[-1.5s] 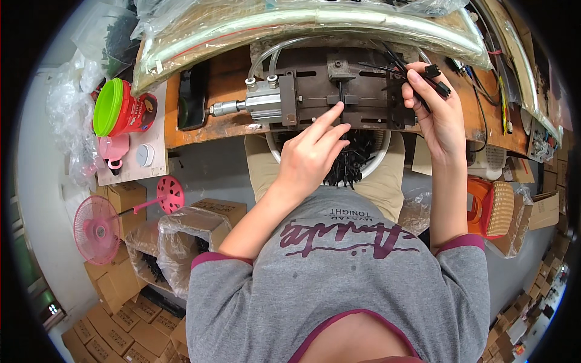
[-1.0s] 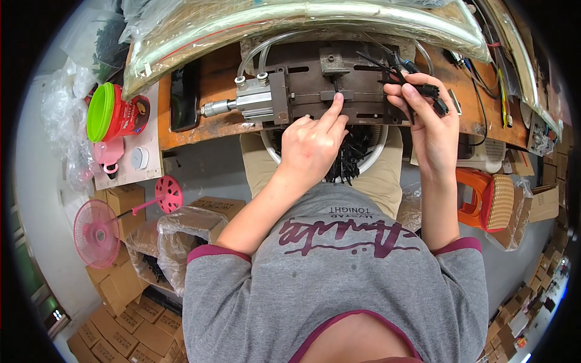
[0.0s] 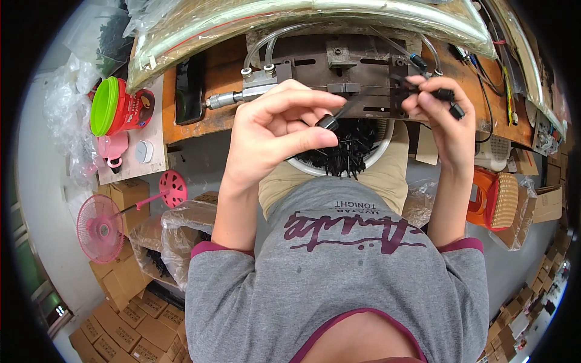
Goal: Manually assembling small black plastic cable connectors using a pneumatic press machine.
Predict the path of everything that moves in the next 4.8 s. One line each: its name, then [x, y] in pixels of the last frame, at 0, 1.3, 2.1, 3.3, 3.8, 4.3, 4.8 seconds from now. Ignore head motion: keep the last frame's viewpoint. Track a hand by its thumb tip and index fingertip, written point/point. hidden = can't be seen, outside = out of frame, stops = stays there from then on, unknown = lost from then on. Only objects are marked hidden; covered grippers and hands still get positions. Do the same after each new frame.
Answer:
bunch of black plastic stems: [434, 94] [415, 92] [394, 98] [383, 131] hidden hidden hidden
black plastic stem with cap: hidden hidden hidden hidden [422, 115] [391, 104] [344, 87]
left hand: [329, 136]/[335, 105] [354, 136]/[352, 123] [383, 119]/[386, 95] [373, 129]/[368, 109] [351, 128]/[348, 115] [348, 130]/[348, 115] [333, 184]/[334, 171]
right hand: [424, 97]/[420, 87] [406, 93]/[406, 83] [390, 98]/[384, 84] [366, 120]/[363, 104] [415, 121]/[414, 73] [371, 138]/[378, 122] [344, 123]/[344, 112]

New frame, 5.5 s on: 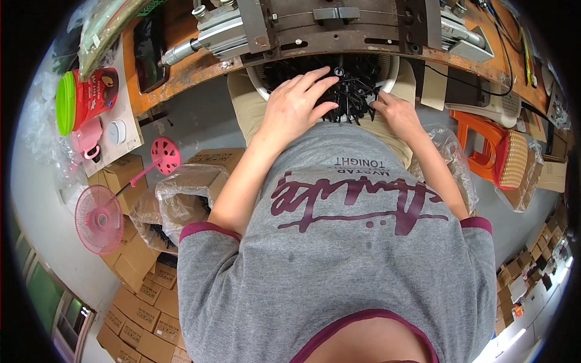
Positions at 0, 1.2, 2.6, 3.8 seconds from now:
black plastic stem with cap: hidden [383, 106] [383, 111] [336, 11]
left hand: [334, 105]/[335, 80] [374, 150]/[382, 121] [365, 155]/[374, 128] [341, 66]/[342, 49]
right hand: [384, 110]/[377, 104] [403, 58]/[373, 64] [411, 60]/[392, 74] [424, 42]/[407, 33]

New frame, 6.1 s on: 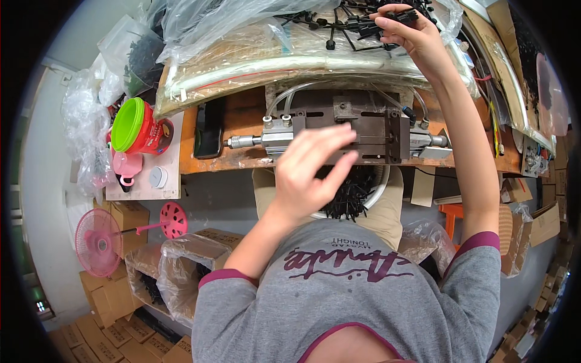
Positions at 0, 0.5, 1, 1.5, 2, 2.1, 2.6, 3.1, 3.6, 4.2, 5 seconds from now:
bunch of black plastic stems: [389, 24] [382, 131] [375, 149] [380, 162] [380, 166] [380, 166] [407, 164] [405, 165] [382, 169] [326, 151] [312, 159]
black plastic stem with cap: hidden hidden hidden hidden [369, 161] [366, 159] [346, 139] [346, 134] [346, 147] hidden hidden
black plastic stem with cap: hidden hidden hidden hidden hidden hidden hidden hidden hidden [373, 182] [346, 138]
left hand: [347, 157]/[350, 138] [378, 158]/[373, 121] [369, 174]/[361, 144] [363, 171]/[356, 148] [360, 176]/[368, 158] [359, 175]/[366, 156] [349, 177]/[348, 165] [346, 173]/[347, 161] [385, 189]/[385, 153] [341, 159]/[341, 158] [329, 166]/[331, 157]
right hand: [381, 23]/[383, 12] [371, 145]/[371, 120] [370, 157]/[374, 136] [357, 174]/[362, 155] [357, 177]/[370, 140] [358, 180]/[371, 135] [402, 165]/[409, 146] [400, 166]/[406, 148] [371, 174]/[374, 154] [397, 189]/[383, 170] [348, 171]/[350, 162]

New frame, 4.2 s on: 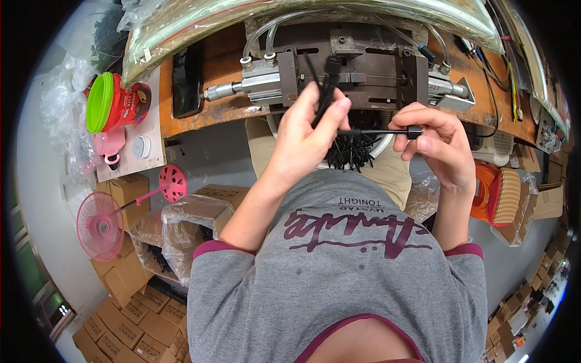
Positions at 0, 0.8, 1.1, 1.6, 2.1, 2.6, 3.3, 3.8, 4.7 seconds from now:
bunch of black plastic stems: [324, 93] [306, 103] [333, 121] [342, 129] [303, 126] [327, 138] [337, 146] [319, 138] [306, 136]
black plastic stem with cap: [386, 132] [349, 77] [349, 81] hidden hidden hidden hidden hidden hidden
black plastic stem with cap: hidden hidden hidden [374, 134] [356, 81] [349, 73] hidden hidden hidden
black plastic stem with cap: hidden hidden hidden hidden hidden hidden hidden [352, 154] [364, 108]
left hand: [344, 102]/[343, 101] [329, 111]/[331, 99] [320, 128]/[327, 106] [337, 135]/[343, 115] [327, 125]/[337, 128] [334, 141]/[334, 130] [345, 155]/[343, 147] [351, 151]/[355, 152] [327, 117]/[354, 113]
right hand: [416, 143]/[398, 118] [353, 116]/[354, 106] [354, 122]/[354, 102] [395, 131]/[378, 121] [359, 124]/[360, 111] [354, 114]/[357, 103] [390, 142]/[393, 137] [353, 190]/[357, 170] [362, 149]/[363, 129]

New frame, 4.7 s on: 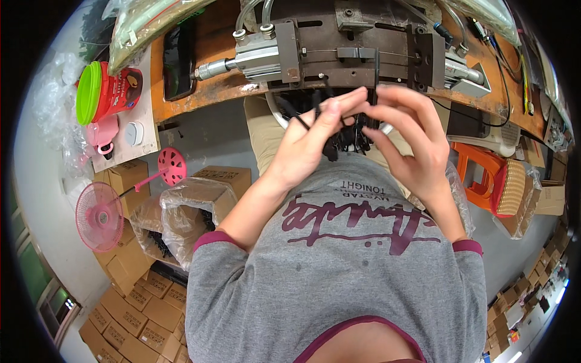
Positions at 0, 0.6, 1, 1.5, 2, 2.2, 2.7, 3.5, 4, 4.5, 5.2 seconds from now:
bunch of black plastic stems: [309, 116] [291, 124] [302, 114] [281, 113] [292, 105] [303, 106] [297, 115] [322, 98] hidden hidden hidden
black plastic stem with cap: [376, 86] [357, 49] [355, 55] hidden hidden hidden hidden hidden hidden hidden hidden
black plastic stem with cap: hidden hidden hidden hidden hidden hidden [369, 64] [355, 57] hidden hidden hidden
black plastic stem with cap: hidden hidden hidden hidden hidden hidden hidden hidden [355, 50] [360, 63] hidden
black plastic stem with cap: hidden hidden hidden hidden hidden hidden hidden hidden [285, 91] [153, 112] [98, 130]
left hand: [332, 95]/[362, 91] [284, 84]/[346, 80] [301, 73]/[368, 75] [273, 77]/[341, 68] [290, 68]/[348, 68] [308, 69]/[369, 82] [281, 76]/[335, 67] [318, 71]/[374, 78] [300, 98]/[272, 45] [173, 99]/[161, 90] [102, 140]/[98, 129]
right hand: [371, 131]/[373, 110] [368, 97]/[365, 85] [339, 167]/[335, 143] [365, 95]/[364, 87] [335, 146]/[332, 127] [335, 145]/[328, 129] [370, 103]/[373, 86] [346, 149]/[340, 130] [363, 98]/[365, 84] [366, 89]/[366, 68] [382, 108]/[377, 93]

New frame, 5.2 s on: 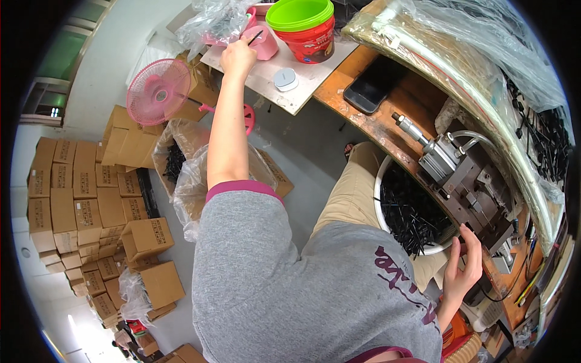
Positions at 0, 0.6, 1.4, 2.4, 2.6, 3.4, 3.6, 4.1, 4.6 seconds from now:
black plastic stem with cap: [253, 39] [313, 68] [466, 214] hidden hidden hidden hidden hidden hidden
left hand: [248, 49]/[252, 38] [410, 154]/[416, 162] [455, 222]/[448, 227] unknown
right hand: [457, 241]/[462, 231] [451, 227]/[453, 215] [492, 201]/[478, 199] [520, 288]/[522, 273] [518, 279]/[522, 264] [499, 274]/[496, 261] [495, 269]/[493, 257] [493, 272]/[491, 260] [488, 267]/[486, 255]

